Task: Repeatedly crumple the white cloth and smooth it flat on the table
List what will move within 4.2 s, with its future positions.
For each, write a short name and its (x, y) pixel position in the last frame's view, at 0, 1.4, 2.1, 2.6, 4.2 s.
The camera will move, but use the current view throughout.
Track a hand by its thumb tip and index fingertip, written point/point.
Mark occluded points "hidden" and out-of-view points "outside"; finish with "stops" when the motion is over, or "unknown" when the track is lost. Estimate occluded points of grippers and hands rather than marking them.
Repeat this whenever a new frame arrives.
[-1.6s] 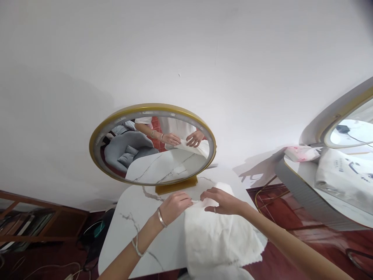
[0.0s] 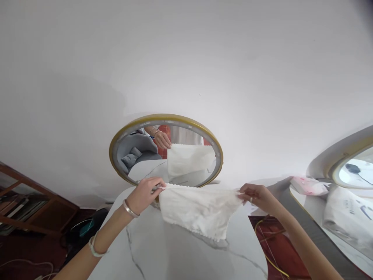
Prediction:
white cloth: (200, 210) (165, 147) (196, 159) (190, 187) (192, 195)
left hand: (163, 186)/(165, 190) (142, 120)/(147, 123) (212, 141)/(220, 136) (186, 185)/(189, 185) (199, 189)/(202, 192)
right hand: (239, 195)/(240, 198) (176, 127)/(174, 118) (219, 157)/(215, 150) (198, 190)/(195, 189) (201, 189)/(199, 190)

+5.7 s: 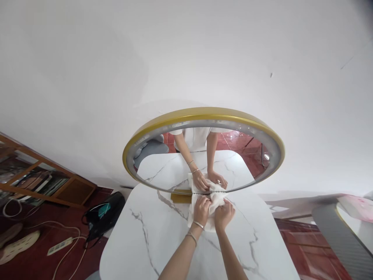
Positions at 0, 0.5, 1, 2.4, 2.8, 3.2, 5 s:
white cloth: (210, 210) (175, 212) (200, 192) (194, 154) (168, 153) (181, 198) (153, 188)
left hand: (206, 203)/(210, 206) (168, 206)/(171, 203) (189, 184)/(193, 185) (171, 150)/(174, 147) (160, 161)/(150, 151) (171, 197)/(168, 190) unknown
right hand: (221, 208)/(220, 200) (184, 208)/(179, 203) (217, 193)/(218, 187) (205, 158)/(198, 148) (179, 161)/(167, 153) (175, 195)/(168, 194) (152, 187)/(145, 188)

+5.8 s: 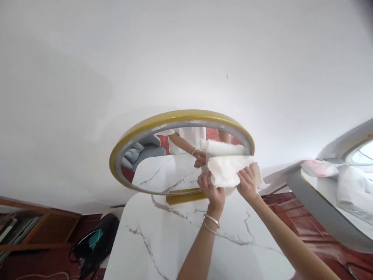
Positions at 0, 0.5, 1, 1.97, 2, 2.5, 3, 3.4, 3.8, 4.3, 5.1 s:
white cloth: (230, 171) (234, 172) (231, 203) (227, 213) (227, 214) (233, 228) (233, 263) (232, 256) (232, 257) (235, 259) (255, 226)
left hand: (217, 180)/(217, 174) (217, 179)/(222, 176) (221, 211)/(227, 205) (215, 215)/(214, 219) (215, 216)/(214, 220) (199, 236)/(196, 241) (201, 230)/(198, 231) (203, 229)/(201, 231) (199, 234)/(197, 236) (196, 234)/(195, 237) (208, 217)/(206, 218)
right hand: (236, 177)/(229, 174) (233, 175)/(229, 172) (239, 218)/(235, 207) (246, 213)/(239, 215) (245, 214)/(238, 216) (273, 229)/(266, 225) (254, 233)/(251, 235) (250, 231)/(241, 224) (252, 227)/(249, 225) (251, 219)/(254, 220) (315, 214)/(309, 211)

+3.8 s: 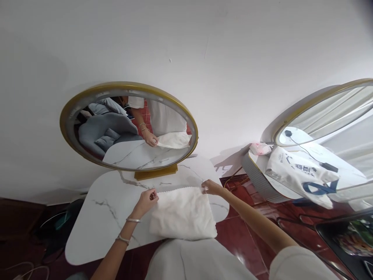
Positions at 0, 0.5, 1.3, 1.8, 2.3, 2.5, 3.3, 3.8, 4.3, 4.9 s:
white cloth: (183, 213) (184, 212) (188, 179) (199, 208) (199, 208) (197, 207) (196, 188) (194, 183) (200, 185) (206, 190)
left hand: (157, 198)/(155, 199) (154, 198)/(153, 200) (154, 175)/(154, 177) (178, 183)/(180, 176) (183, 188)/(185, 187) (178, 180)/(182, 181) (185, 171)/(179, 165) (183, 163)/(179, 165) (190, 163)/(186, 163) (205, 172)/(206, 163)
right hand: (204, 193)/(203, 192) (202, 185)/(205, 187) (227, 167)/(226, 167) (210, 173)/(210, 167) (201, 191)/(200, 187) (201, 188)/(199, 188) (193, 178)/(192, 170) (188, 165)/(189, 159) (197, 166)/(197, 158) (209, 175)/(209, 166)

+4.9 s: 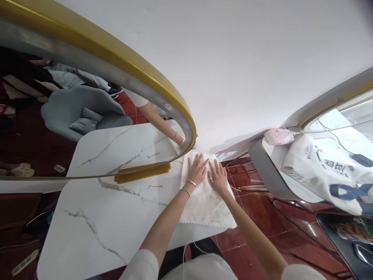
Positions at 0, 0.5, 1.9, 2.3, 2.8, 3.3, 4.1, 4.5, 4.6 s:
white cloth: (205, 191) (201, 182) (182, 201) (202, 196) (181, 209) (168, 205) (151, 208) (132, 218) (134, 212)
left hand: (205, 168)/(207, 157) (204, 162)/(205, 154) (177, 183)/(171, 171) (202, 182)/(197, 169) (181, 225)/(178, 210) (164, 199)/(159, 188) (143, 188)/(141, 176) (125, 192)/(119, 181) (126, 188)/(120, 177)
right hand: (209, 171)/(210, 161) (209, 180)/(210, 168) (185, 187)/(184, 174) (213, 191)/(212, 180) (186, 232)/(184, 214) (175, 219)/(172, 204) (150, 187)/(151, 173) (131, 197)/(128, 184) (133, 195)/(130, 182)

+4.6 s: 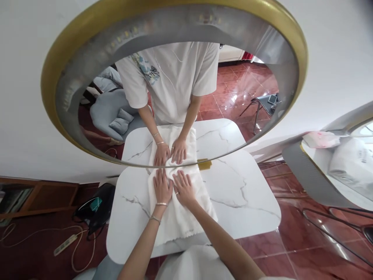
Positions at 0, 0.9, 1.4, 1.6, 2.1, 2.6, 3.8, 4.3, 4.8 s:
white cloth: (180, 203) (184, 211) (209, 206) (212, 207) (187, 210) (159, 196) (148, 195) (142, 226) (147, 203)
left hand: (170, 180)/(164, 170) (191, 234)/(184, 214) (211, 225)/(208, 207) (204, 200)/(200, 187) (176, 200)/(170, 188) (152, 179)/(150, 170) (142, 178)/(144, 168) (131, 211)/(129, 199) (144, 185)/(144, 174)
right hand: (176, 187)/(174, 175) (189, 206)/(183, 194) (213, 215)/(211, 201) (216, 193)/(218, 181) (183, 192)/(181, 180) (159, 178)/(161, 167) (145, 177)/(147, 166) (140, 228)/(135, 212) (146, 201)/(145, 187)

